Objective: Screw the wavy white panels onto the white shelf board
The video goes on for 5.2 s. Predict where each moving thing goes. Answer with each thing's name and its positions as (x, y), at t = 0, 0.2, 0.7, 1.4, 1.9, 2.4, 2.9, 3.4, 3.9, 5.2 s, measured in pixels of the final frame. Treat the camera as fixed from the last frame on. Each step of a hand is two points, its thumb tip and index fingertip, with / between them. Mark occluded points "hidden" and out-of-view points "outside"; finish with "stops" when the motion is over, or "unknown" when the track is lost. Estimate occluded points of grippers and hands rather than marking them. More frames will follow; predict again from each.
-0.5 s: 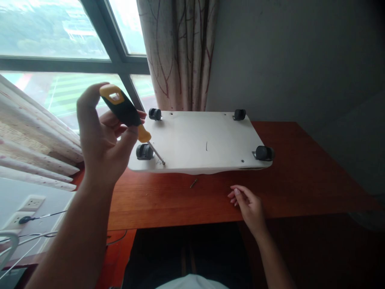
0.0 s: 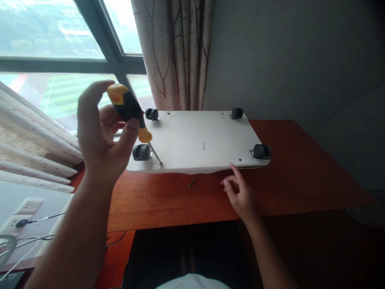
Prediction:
left hand: (148, 127)/(117, 90) (147, 122)/(128, 103) (148, 122)/(113, 81) (157, 129)/(119, 93) (155, 124)/(124, 90) unknown

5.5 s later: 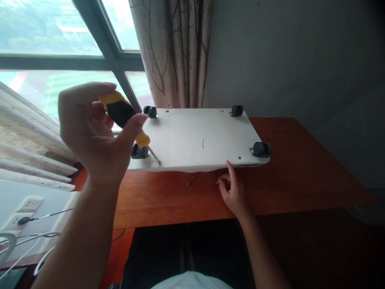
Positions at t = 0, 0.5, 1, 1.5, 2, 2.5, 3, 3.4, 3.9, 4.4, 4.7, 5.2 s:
yellow and black screwdriver: (132, 125) (126, 127) (127, 126) (135, 122) (126, 126) (129, 128) (127, 126) (128, 127) (134, 127) (128, 125) (131, 124) (141, 125)
left hand: (151, 122)/(114, 90) (139, 118)/(106, 91) (144, 119)/(111, 87) (137, 115)/(118, 89) (108, 120)/(103, 90) (136, 118)/(115, 92) (132, 115)/(105, 90) (129, 114)/(109, 93) (150, 125)/(114, 95) (144, 124)/(109, 92) (139, 130)/(104, 90) (144, 126)/(118, 92)

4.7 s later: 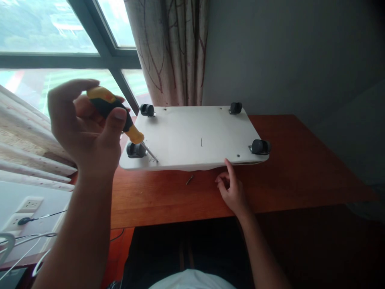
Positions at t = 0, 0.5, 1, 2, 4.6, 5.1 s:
yellow and black screwdriver: (125, 122) (135, 123) (127, 124) hidden (149, 69) (149, 66)
dark metal screw: (189, 180) (189, 180) (189, 180) (175, 155) (164, 108) (164, 108)
left hand: (133, 129)/(95, 87) (138, 124)/(110, 89) (137, 120)/(109, 90) unknown
right hand: (221, 181)/(226, 159) (220, 181)/(226, 160) (221, 181)/(221, 166) (176, 155)/(172, 153) (221, 181)/(225, 163) (221, 182)/(225, 163)

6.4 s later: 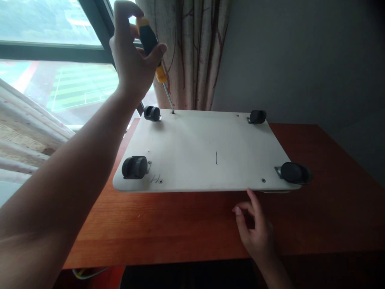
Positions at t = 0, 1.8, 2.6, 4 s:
left hand: (159, 53)/(146, 25) (166, 57)/(157, 28) (161, 45)/(160, 27) (166, 54)/(157, 30)

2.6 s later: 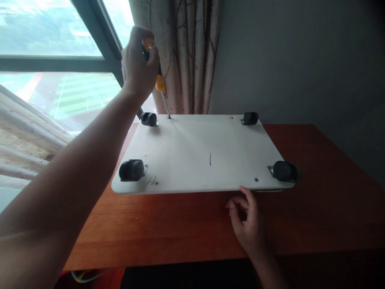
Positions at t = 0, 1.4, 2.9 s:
left hand: (157, 56)/(155, 41) (161, 64)/(152, 43) (167, 61)/(154, 44)

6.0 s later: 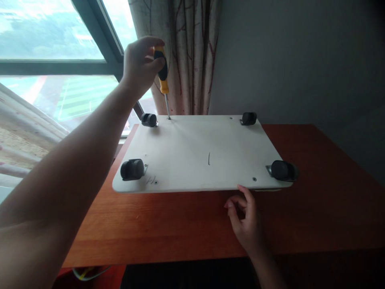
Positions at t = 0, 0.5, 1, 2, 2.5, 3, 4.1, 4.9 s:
yellow and black screwdriver: (163, 78) (158, 76) (156, 78) hidden hidden (152, 80) (151, 81) (156, 81)
left hand: (164, 65)/(165, 48) (160, 60)/(159, 49) (165, 64)/(152, 50) unknown

